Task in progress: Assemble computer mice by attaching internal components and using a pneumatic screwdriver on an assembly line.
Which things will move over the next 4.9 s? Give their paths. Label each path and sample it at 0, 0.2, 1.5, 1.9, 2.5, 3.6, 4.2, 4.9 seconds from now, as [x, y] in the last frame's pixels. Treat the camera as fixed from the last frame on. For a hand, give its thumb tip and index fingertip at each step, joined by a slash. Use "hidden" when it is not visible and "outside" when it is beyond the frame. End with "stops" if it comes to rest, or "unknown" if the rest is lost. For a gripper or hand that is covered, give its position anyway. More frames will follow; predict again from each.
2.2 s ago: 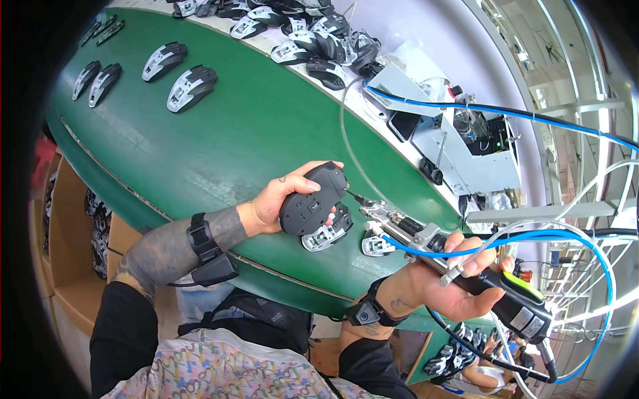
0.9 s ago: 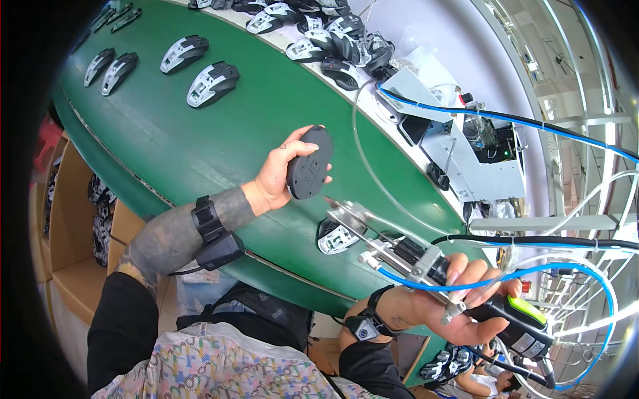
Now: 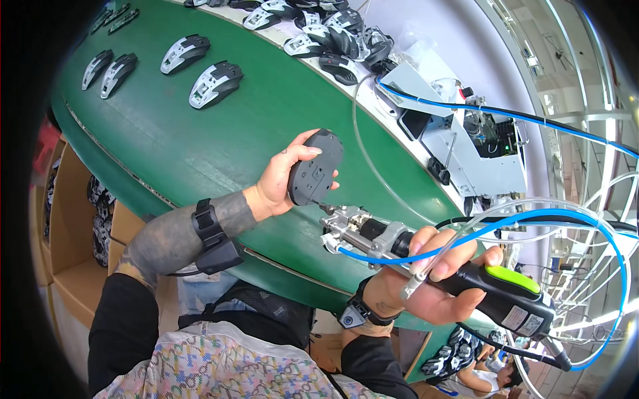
pneumatic screwdriver: [449, 267] [458, 284] [465, 274] [476, 278] [473, 274] [476, 270] [472, 260] [452, 274]
black and silver mouse: [316, 168] [312, 163] [365, 220] stops
black and silver mouse: [216, 85] [216, 85] [216, 85] [267, 105] [345, 207] [340, 197] [336, 197] [321, 168]
left hand: [313, 149]/[329, 135] [313, 146]/[323, 133] [259, 100]/[257, 69] [268, 116]/[273, 90] [332, 197]/[352, 175] [330, 181]/[347, 165] [329, 181]/[348, 164] [318, 152]/[334, 134]
right hand: [485, 306]/[499, 252] [502, 330]/[521, 278] [504, 306]/[520, 260] [507, 307]/[522, 261] [507, 311]/[528, 271] [508, 298]/[526, 261] [505, 286]/[516, 250] [488, 312]/[504, 262]

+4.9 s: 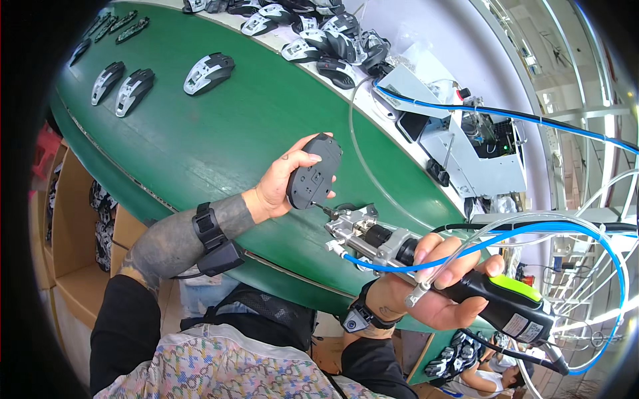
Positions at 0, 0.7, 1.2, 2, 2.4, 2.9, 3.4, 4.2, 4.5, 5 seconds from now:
pneumatic screwdriver: [447, 273] [444, 273] [454, 287] [455, 278] [468, 275] [477, 279] [469, 274] [469, 269] [467, 266] [466, 265]
black and silver mouse: [315, 172] [317, 173] [318, 178] [325, 201] [357, 216] stops
black and silver mouse: [209, 74] [209, 74] [209, 74] [209, 74] [236, 83] [353, 184] [347, 207] [345, 191] [340, 193] [328, 181]
left hand: [315, 156]/[331, 138] [314, 159]/[331, 138] [319, 161]/[329, 144] [329, 164]/[336, 135] [241, 94]/[236, 66] [320, 148]/[345, 157] [331, 204]/[353, 181] [328, 166]/[344, 157] [329, 174]/[347, 163] [323, 157]/[332, 149]
right hand: [484, 311]/[500, 260] [479, 311]/[492, 262] [494, 331]/[516, 275] [494, 310]/[505, 259] [500, 307]/[512, 256] [511, 317]/[529, 275] [507, 313]/[526, 269] [505, 299]/[520, 258] stops

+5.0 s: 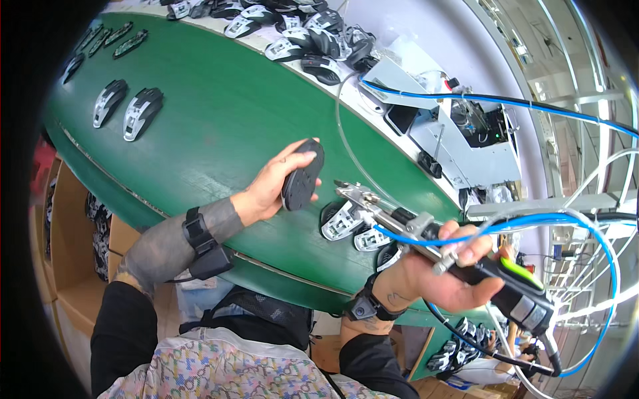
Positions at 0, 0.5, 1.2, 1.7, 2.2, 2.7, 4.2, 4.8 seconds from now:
pneumatic screwdriver: [459, 257] [437, 256] [429, 251] [429, 278] [426, 282] [419, 273] [448, 237] [431, 250]
black and silver mouse: [303, 175] [292, 162] [298, 164] [301, 176] [302, 181] [296, 184] [321, 186] [321, 186]
black and silver mouse: [143, 113] [143, 113] [143, 113] [143, 113] [143, 113] [143, 113] [104, 94] [267, 116]
left hand: [308, 154]/[318, 146] [294, 135]/[312, 128] [294, 139]/[313, 131] [301, 151]/[317, 143] [304, 156]/[322, 148] [310, 166]/[320, 151] [128, 96]/[121, 75] [257, 133]/[261, 99]
right hand: [500, 291]/[514, 246] [478, 292]/[489, 241] [468, 285]/[478, 234] [475, 328]/[495, 269] [470, 328]/[494, 268] [466, 314]/[477, 257] [419, 225]/[444, 210] [376, 237]/[422, 232]

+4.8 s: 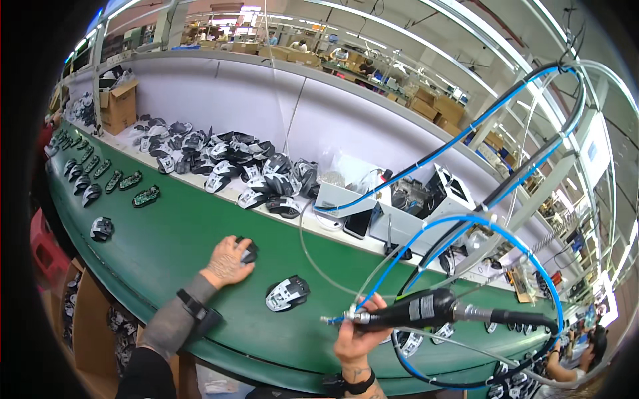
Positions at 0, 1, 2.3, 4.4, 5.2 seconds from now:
black and silver mouse: [243, 252] [247, 250] hidden [258, 265] [261, 280]
left hand: [249, 266]/[246, 239] [261, 274]/[259, 246] unknown
right hand: [347, 319]/[384, 304] [330, 334]/[371, 311] [327, 336]/[377, 306] [327, 335]/[377, 306] [323, 335]/[370, 306]

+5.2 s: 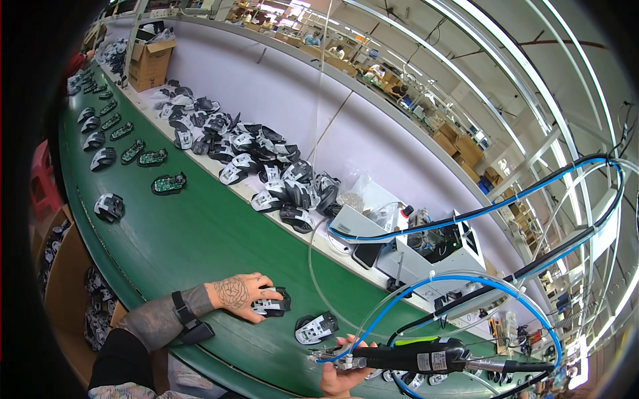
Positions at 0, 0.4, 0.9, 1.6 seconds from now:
left hand: [260, 317]/[281, 297] [258, 317]/[277, 297] [258, 314]/[274, 294] [255, 312]/[269, 293]

